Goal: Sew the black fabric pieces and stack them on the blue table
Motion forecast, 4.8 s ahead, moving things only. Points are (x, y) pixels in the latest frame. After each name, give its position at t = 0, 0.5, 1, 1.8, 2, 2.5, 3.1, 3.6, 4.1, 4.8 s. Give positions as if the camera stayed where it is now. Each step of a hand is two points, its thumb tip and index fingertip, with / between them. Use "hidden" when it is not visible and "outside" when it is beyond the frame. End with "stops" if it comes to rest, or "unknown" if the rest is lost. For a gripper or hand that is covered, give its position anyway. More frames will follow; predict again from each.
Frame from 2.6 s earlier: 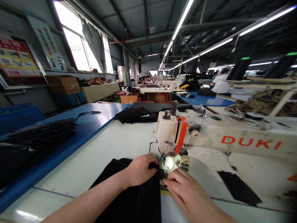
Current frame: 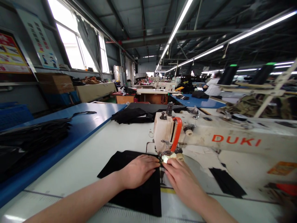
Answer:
black fabric panel: (135, 188) (134, 187) (136, 177) (116, 202) (115, 207) (99, 179) (125, 186) (129, 186) (120, 184) (110, 183)
left hand: (155, 171)/(162, 167) (155, 170)/(162, 167) (155, 164)/(160, 162) (140, 188)/(151, 180) (124, 177)/(131, 157) (90, 168)/(92, 167) (92, 202)/(95, 218) (91, 196)/(105, 174) (113, 195)/(127, 176) (126, 197)/(144, 192)
right hand: (167, 170)/(162, 167) (168, 171)/(164, 174) (169, 171)/(164, 173) (169, 172)/(164, 173) (170, 173)/(165, 174) (167, 179)/(164, 177) (135, 191)/(139, 198) (140, 196)/(145, 191) (143, 193)/(144, 180) (140, 214)/(128, 199)

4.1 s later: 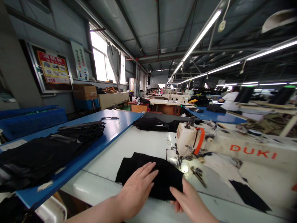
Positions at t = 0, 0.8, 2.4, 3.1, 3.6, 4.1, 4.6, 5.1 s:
black fabric panel: (151, 176) (144, 173) (154, 164) (156, 162) (155, 164) (155, 164) (149, 171) (162, 163)
small black fabric strip: hidden hidden hidden hidden (209, 158) (203, 183) (185, 184) (192, 177)
left hand: (149, 181)/(158, 169) (157, 186)/(172, 185) (158, 178)/(170, 178) (161, 178)/(172, 178) (161, 178)/(175, 177) (165, 180)/(174, 180) (170, 190)/(178, 180) (181, 182)/(188, 175)
right hand: (170, 187)/(169, 178) (169, 201)/(159, 188) (210, 152)/(210, 151) unknown

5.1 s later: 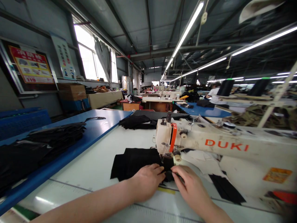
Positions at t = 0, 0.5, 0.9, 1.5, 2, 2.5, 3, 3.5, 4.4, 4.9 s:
black fabric panel: (141, 164) (144, 158) (144, 156) (143, 156) (144, 154) (144, 154) (144, 155) stops
small black fabric strip: (170, 176) (160, 190) (159, 173) (162, 172) hidden hidden hidden hidden hidden hidden
left hand: (160, 182)/(167, 173) (153, 165)/(157, 167) (152, 159)/(155, 161) (152, 158)/(155, 161) (151, 159)/(156, 162) (151, 160)/(157, 162) (151, 161)/(157, 163) (151, 164)/(160, 165) (153, 173)/(161, 173) (155, 168)/(160, 168)
right hand: (175, 173)/(172, 173) (170, 189)/(163, 191) (167, 174)/(160, 175) (176, 183)/(161, 171) (167, 182)/(160, 171) (167, 181)/(161, 171) (167, 181)/(161, 171) (168, 181)/(161, 171) (170, 180)/(167, 185) (169, 181)/(162, 174)

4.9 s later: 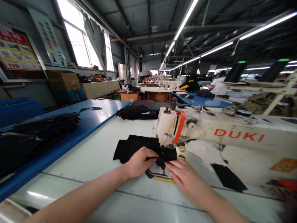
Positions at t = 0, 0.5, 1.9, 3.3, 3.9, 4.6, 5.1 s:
left hand: (156, 159)/(162, 159) (156, 167)/(162, 165) (159, 163)/(165, 161) stops
right hand: (171, 172)/(163, 165) (173, 171)/(172, 178) (173, 165)/(166, 164) (172, 166)/(164, 162) stops

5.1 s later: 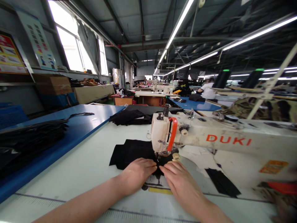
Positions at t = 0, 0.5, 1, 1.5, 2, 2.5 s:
black fabric panel: (139, 155) (140, 154) (138, 151) (138, 152) (138, 152) (123, 167)
left hand: (153, 174)/(160, 171) (153, 170)/(159, 168) (152, 167)/(159, 165) (152, 166)/(158, 164) (152, 167)/(159, 164) (130, 187)/(141, 183)
right hand: (167, 175)/(159, 170) (167, 173)/(158, 170) (167, 171)/(159, 167) (166, 171)/(160, 166) (168, 171)/(160, 167) (174, 168)/(169, 167)

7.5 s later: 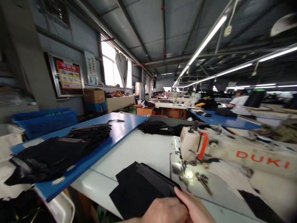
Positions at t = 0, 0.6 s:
black fabric panel: (142, 189) (172, 211)
left hand: (190, 219)/outside (178, 187)/(177, 188)
right hand: (179, 189)/(175, 192) (196, 196)/(191, 194)

